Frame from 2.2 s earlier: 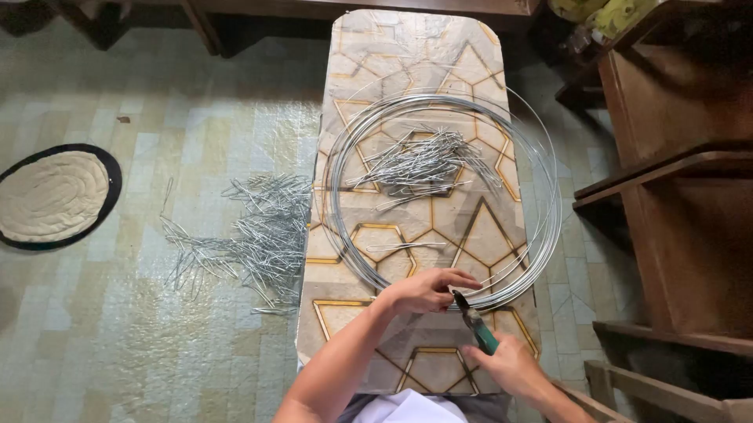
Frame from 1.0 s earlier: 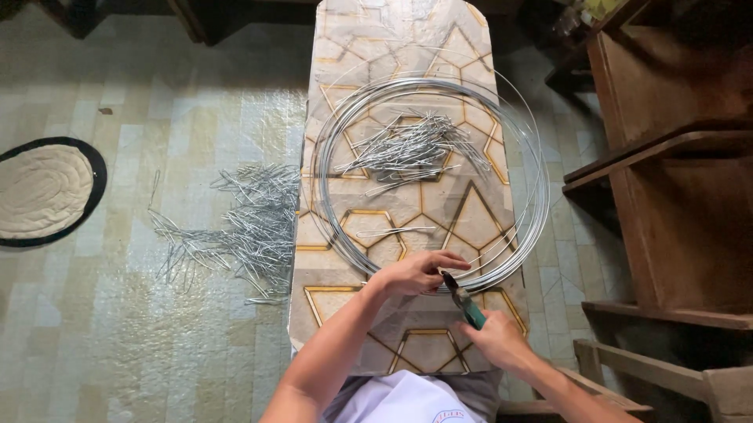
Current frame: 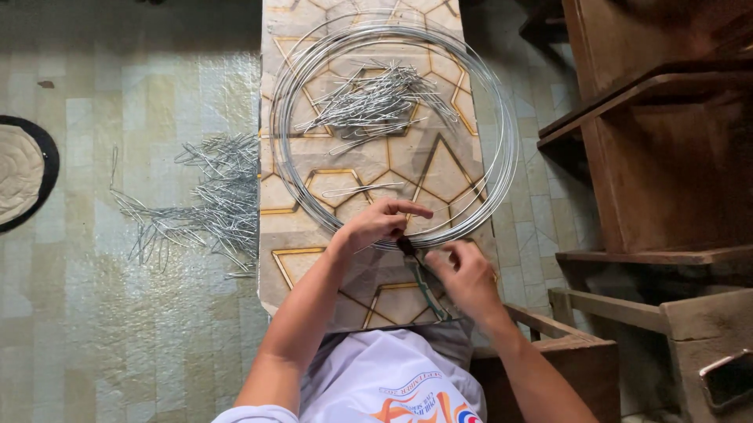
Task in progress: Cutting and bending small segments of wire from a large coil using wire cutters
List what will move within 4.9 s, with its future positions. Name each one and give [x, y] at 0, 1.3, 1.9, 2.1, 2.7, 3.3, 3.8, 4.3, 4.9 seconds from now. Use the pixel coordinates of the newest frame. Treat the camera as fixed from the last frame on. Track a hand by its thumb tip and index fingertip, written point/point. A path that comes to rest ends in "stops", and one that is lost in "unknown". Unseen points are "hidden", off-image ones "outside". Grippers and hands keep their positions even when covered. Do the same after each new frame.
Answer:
short slightly curved wire piece: [365, 188] hidden [363, 187] [360, 186] [377, 183] [396, 180] [399, 180] [401, 190] [398, 192]
short thin wire segment: [379, 239] [409, 134] [399, 138] stops
left hand: [399, 226]/[425, 215] [418, 164]/[432, 146] [346, 204]/[348, 184] [345, 197]/[343, 192] [357, 199]/[357, 197] [381, 188]/[377, 181] [375, 196]/[373, 184] [376, 207]/[379, 190] [378, 205]/[379, 189]
right hand: [425, 256]/[442, 250] [469, 198]/[465, 202] [467, 199]/[462, 203] [467, 200]/[463, 204] [453, 188]/[448, 188] [439, 184]/[437, 185] [431, 187]/[428, 187] [425, 188]/[424, 184] [425, 187]/[424, 187]

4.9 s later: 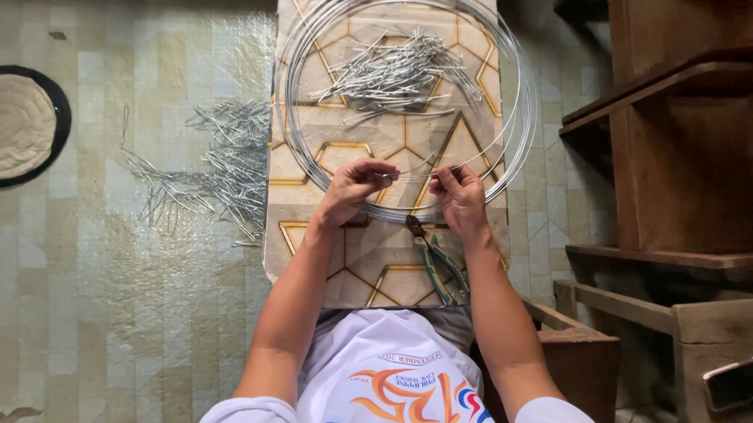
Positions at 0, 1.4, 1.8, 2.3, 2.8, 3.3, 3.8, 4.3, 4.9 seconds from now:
short slightly curved wire piece: [415, 172] [393, 165] stops
left hand: [394, 183]/[396, 166] [366, 153]/[367, 147] [366, 154]/[369, 145] [368, 153]/[374, 142] [369, 155]/[374, 147] stops
right hand: [443, 168]/[442, 168] [423, 177]/[423, 167] [423, 176]/[424, 172] [426, 175]/[425, 172] [426, 175]/[425, 173] [424, 176]/[424, 172] [420, 179]/[426, 173] [421, 179]/[432, 166] [422, 180]/[427, 178]

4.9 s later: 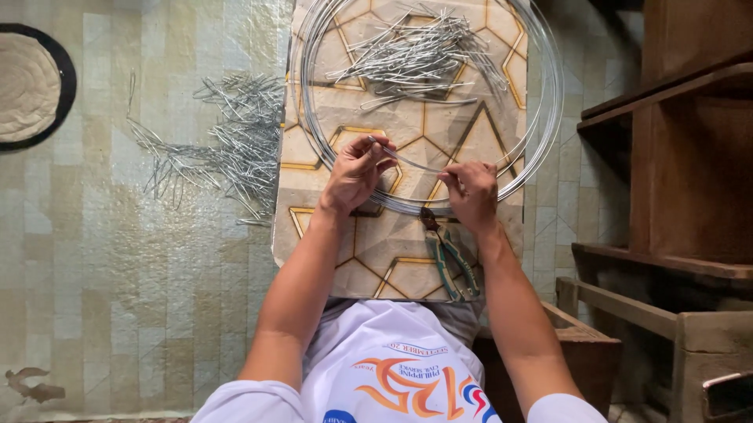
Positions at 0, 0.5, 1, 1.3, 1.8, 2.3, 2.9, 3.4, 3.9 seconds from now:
left hand: [379, 146]/[384, 139] [380, 152]/[383, 138] [381, 152]/[385, 136] [383, 153]/[390, 143] [377, 146]/[385, 140] [375, 144]/[381, 141] [383, 144]/[392, 137] [409, 161]/[411, 153] [405, 163]/[407, 157]

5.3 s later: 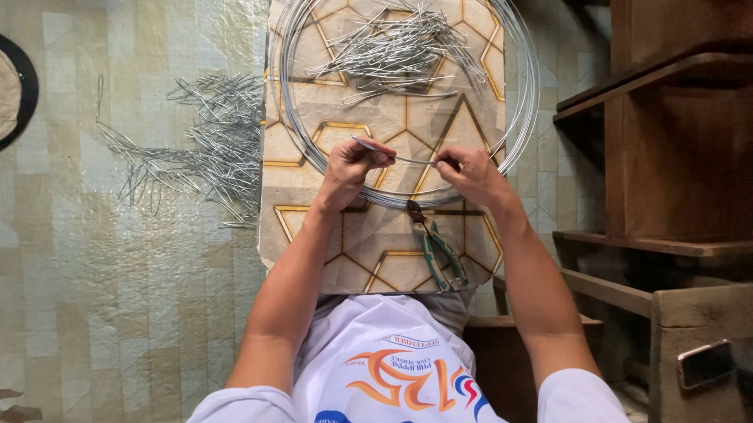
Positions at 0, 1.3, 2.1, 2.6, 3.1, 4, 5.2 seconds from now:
short slightly curved wire piece: [389, 156] [396, 166] hidden hidden [377, 139] stops
left hand: [387, 155]/[391, 149] [405, 168]/[414, 161] [359, 101]/[342, 92] [377, 137]/[379, 118] [400, 156]/[401, 143] [422, 154]/[424, 151] [442, 177]/[448, 174]
right hand: [439, 169]/[433, 167] [434, 164]/[428, 161] [435, 171]/[431, 170] [435, 168]/[433, 167] [436, 167]/[433, 165] [444, 151]/[439, 162] [455, 159]/[456, 156]

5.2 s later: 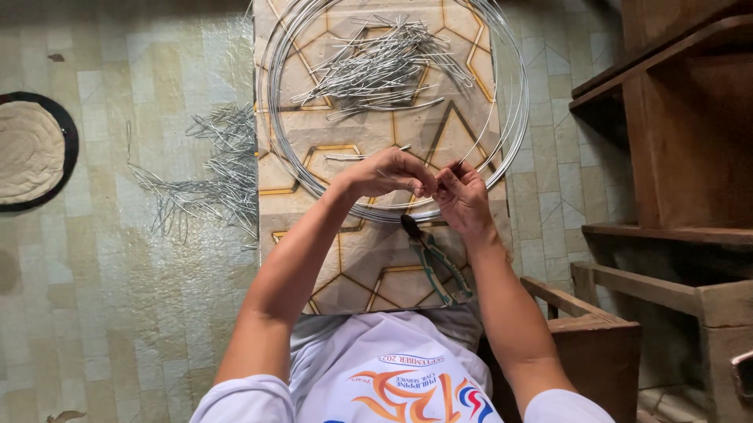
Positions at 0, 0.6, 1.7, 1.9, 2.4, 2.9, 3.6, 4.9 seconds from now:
left hand: [427, 191]/[434, 187] [435, 190]/[435, 187] [437, 178]/[435, 187] [431, 188]/[434, 185] stops
right hand: [445, 169]/[447, 166] [442, 169]/[443, 167] [426, 173]/[445, 166] [424, 168]/[442, 168] [424, 167]/[444, 167] [421, 166]/[438, 167] [434, 167]/[438, 171] [435, 169]/[437, 176]

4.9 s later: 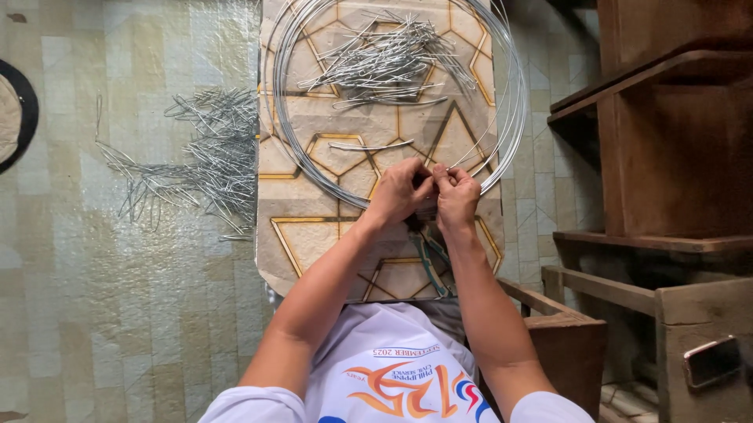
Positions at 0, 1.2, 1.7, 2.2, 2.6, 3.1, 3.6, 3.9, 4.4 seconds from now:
green-handled wire cutters: [429, 255] [429, 255] [429, 255] [429, 255] [429, 255] [414, 252] stops
large coil of silver wire: [399, 99] [403, 99] [403, 100] [403, 98] [405, 100] [418, 122] stops
left hand: [435, 180]/[428, 177] [451, 159]/[446, 157] [414, 170]/[415, 170] [408, 167]/[404, 169] [403, 173]/[400, 171] [399, 175]/[398, 175] [391, 170]/[387, 170] [388, 169]/[384, 169] [380, 162]/[368, 141]
right hand: [438, 163]/[439, 170] [429, 175]/[430, 178] [440, 214]/[447, 186] [437, 209]/[444, 207] [403, 214]/[415, 210] [368, 231]/[378, 223] [403, 189]/[416, 166] [404, 187]/[408, 170] [419, 180]/[414, 172]

